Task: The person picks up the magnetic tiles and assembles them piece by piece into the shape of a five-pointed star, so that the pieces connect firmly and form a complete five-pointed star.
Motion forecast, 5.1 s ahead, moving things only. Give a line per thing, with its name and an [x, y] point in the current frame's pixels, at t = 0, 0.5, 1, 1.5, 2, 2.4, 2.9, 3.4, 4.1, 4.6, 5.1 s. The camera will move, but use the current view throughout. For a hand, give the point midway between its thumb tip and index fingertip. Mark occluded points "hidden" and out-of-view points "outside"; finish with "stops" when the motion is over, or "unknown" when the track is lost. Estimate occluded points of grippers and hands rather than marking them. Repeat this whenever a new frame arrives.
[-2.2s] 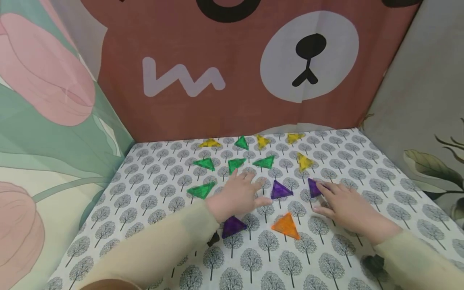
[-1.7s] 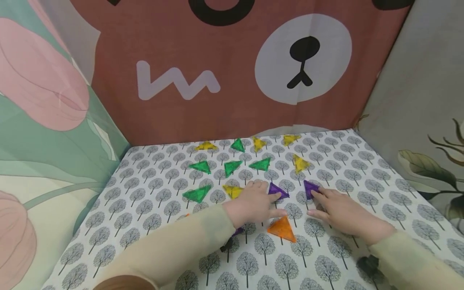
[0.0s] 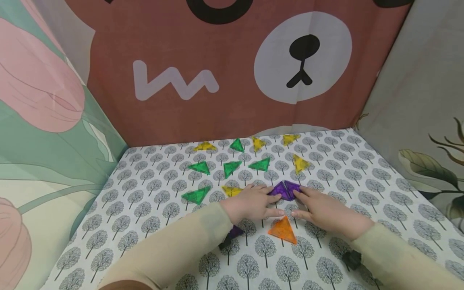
orange triangular tile: [283, 230] [283, 230] [283, 231] [292, 222] [300, 209] [304, 203] [303, 198] stops
right hand: [294, 202] [293, 205] [286, 236] [295, 235] [303, 218] [305, 211] [306, 207] stops

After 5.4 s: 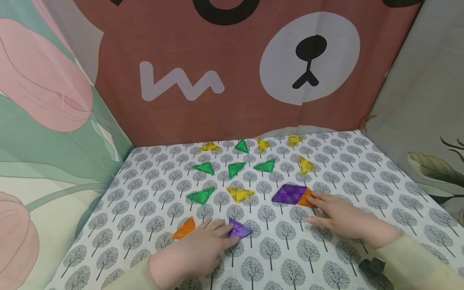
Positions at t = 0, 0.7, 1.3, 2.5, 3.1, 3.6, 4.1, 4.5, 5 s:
purple triangular tile: [238, 230] [266, 223] [278, 216] [283, 209] stops
orange triangular tile: [185, 229] [185, 229] [185, 229] [185, 229] [187, 229] [189, 230] [209, 229] [244, 236] [291, 237]
left hand: [233, 249] [264, 243] [281, 235] [284, 228] [219, 232] [195, 246] [214, 251] [246, 257] [290, 260]

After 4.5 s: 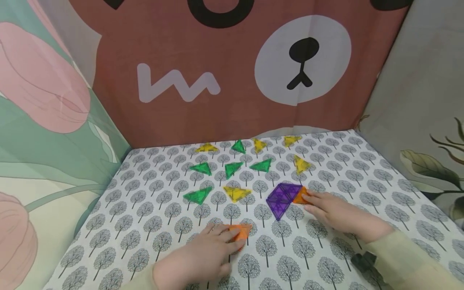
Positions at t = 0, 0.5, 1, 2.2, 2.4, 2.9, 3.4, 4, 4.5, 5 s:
orange triangular tile: [240, 233] [286, 232] [305, 220] [295, 201] stops
green triangular tile: [199, 195] [199, 195] [199, 195] [199, 195] [199, 195] [200, 194] [201, 193] [203, 191] [208, 192] [212, 192]
left hand: [243, 254] [285, 257] [307, 242] [290, 203] [248, 187] [198, 205] [206, 202] [207, 202] [208, 202] [212, 202]
right hand: [305, 201] [307, 199] [308, 198] [307, 199] [306, 198] [286, 188] [238, 195] [235, 199] stops

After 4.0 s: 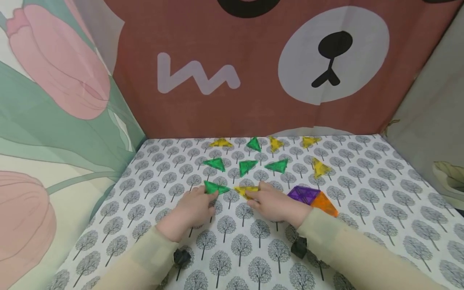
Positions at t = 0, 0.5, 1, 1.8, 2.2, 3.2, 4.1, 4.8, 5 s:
green triangular tile: [215, 188] [220, 189] [225, 190] [228, 192] stops
green triangular tile: [215, 164] [215, 164] [215, 164] [215, 164] [215, 164] [218, 165] [220, 166] [226, 168] [227, 167]
right hand: [248, 199] [248, 199] [246, 197] [244, 198] [244, 199] [249, 166] [249, 170] [241, 172] [242, 173]

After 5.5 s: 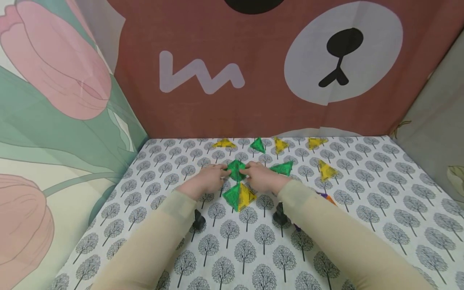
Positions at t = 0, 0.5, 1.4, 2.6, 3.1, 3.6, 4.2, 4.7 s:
green triangular tile: [284, 168] [284, 168] hidden [293, 167] [295, 170] [298, 170] stops
yellow triangular tile: [326, 170] [326, 170] [326, 170] [326, 170] [324, 169] [317, 170] [311, 170] [309, 171]
left hand: [230, 175] [230, 175] [236, 168] [289, 174] [289, 177] [291, 175] stops
right hand: [244, 175] [244, 174] [259, 158] [333, 174] [330, 174] [322, 173] [317, 173] [315, 173]

